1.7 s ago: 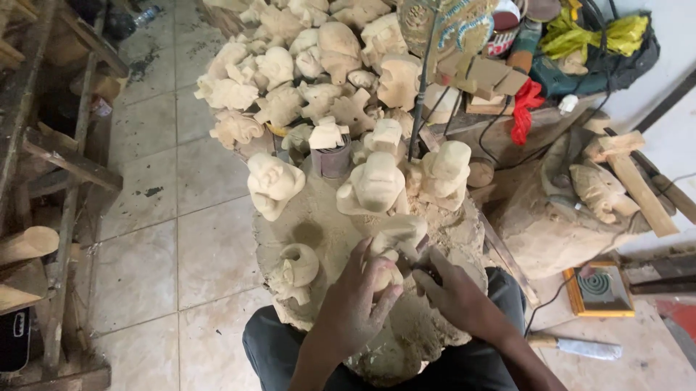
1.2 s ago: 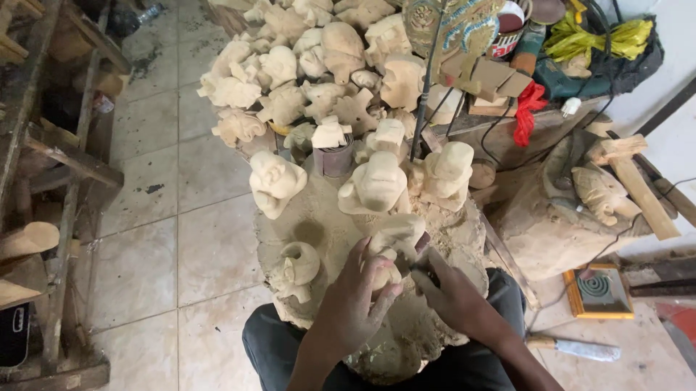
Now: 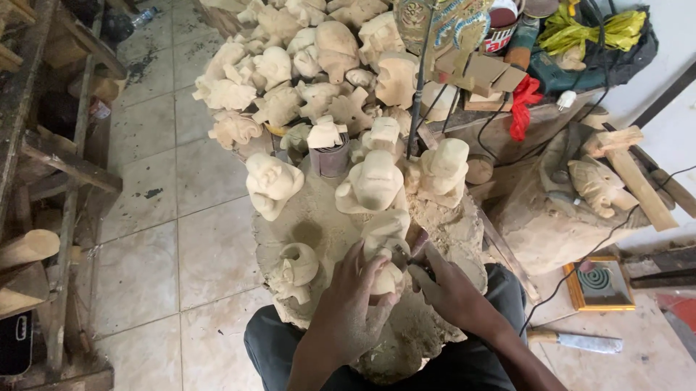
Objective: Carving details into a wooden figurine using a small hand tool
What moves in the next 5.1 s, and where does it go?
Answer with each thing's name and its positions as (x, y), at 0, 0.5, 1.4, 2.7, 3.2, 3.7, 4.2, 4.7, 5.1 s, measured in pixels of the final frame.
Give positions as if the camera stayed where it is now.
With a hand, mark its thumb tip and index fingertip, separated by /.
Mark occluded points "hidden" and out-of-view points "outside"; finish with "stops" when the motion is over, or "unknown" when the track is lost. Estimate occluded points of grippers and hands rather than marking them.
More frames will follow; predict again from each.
black corded rotary carving tool: (424, 266) (421, 266) (420, 265) (438, 251) (431, 249) (433, 251) (435, 252) (436, 254) (442, 254)
left hand: (395, 296)/(388, 259) (393, 295)/(384, 259) (386, 290)/(381, 259) (368, 265)/(370, 232) (375, 246)/(393, 215) (384, 243)/(402, 218) (386, 244)/(403, 220) (385, 245)/(403, 221) (373, 239)/(396, 216)
right hand: (409, 269)/(419, 278) (404, 268)/(412, 272) (402, 266)/(412, 271) (425, 255)/(427, 257) (413, 249)/(413, 239) (414, 256)/(413, 247) (414, 258)/(414, 250) (416, 258)/(415, 253) (419, 261)/(418, 250)

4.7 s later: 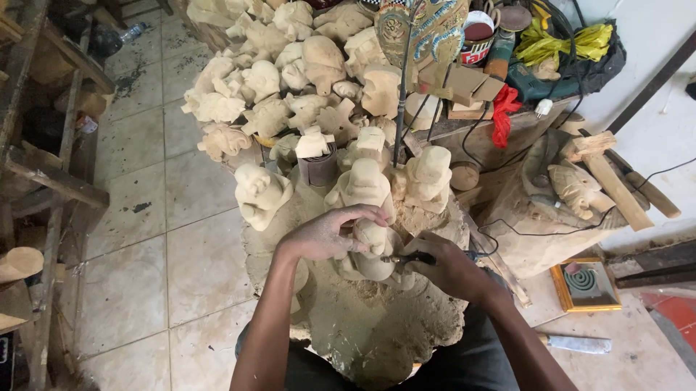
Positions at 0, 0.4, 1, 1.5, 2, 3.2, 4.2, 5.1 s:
pale wooden figurine: (370, 249) (367, 245) (370, 240) (359, 240) stops
black corded rotary carving tool: (421, 257) (426, 257) (431, 258) (415, 265) (405, 268) (399, 272) (400, 271) (401, 278)
left hand: (371, 250)/(388, 226) (358, 244)/(380, 221) (371, 247)/(379, 228) (356, 251)/(372, 217) (355, 252)/(370, 214) (360, 251)/(371, 218) (362, 246)/(371, 218) (354, 249)/(372, 217)
right hand: (402, 262)/(400, 257) (404, 265)/(403, 254) (409, 266)/(407, 257) (395, 271)/(395, 264) (385, 270)/(386, 263) (382, 269)/(383, 259) (382, 269)/(382, 258) (376, 273)/(382, 268)

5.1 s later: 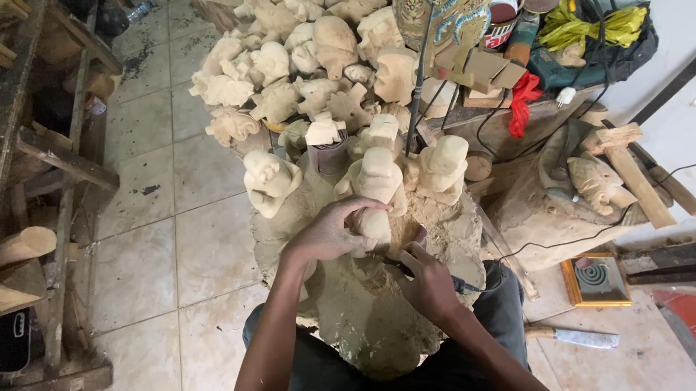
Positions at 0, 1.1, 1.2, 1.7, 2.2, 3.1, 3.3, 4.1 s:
black corded rotary carving tool: (413, 273) (413, 274) (413, 272) (414, 274) (408, 287) (409, 288) (410, 289) (417, 290)
right hand: (387, 267)/(394, 262) (390, 271)/(395, 264) (389, 267)/(392, 253) (394, 271)/(395, 261) (385, 282)/(386, 269) (390, 285)/(390, 275) (390, 287)/(387, 277) (397, 290)/(393, 275)

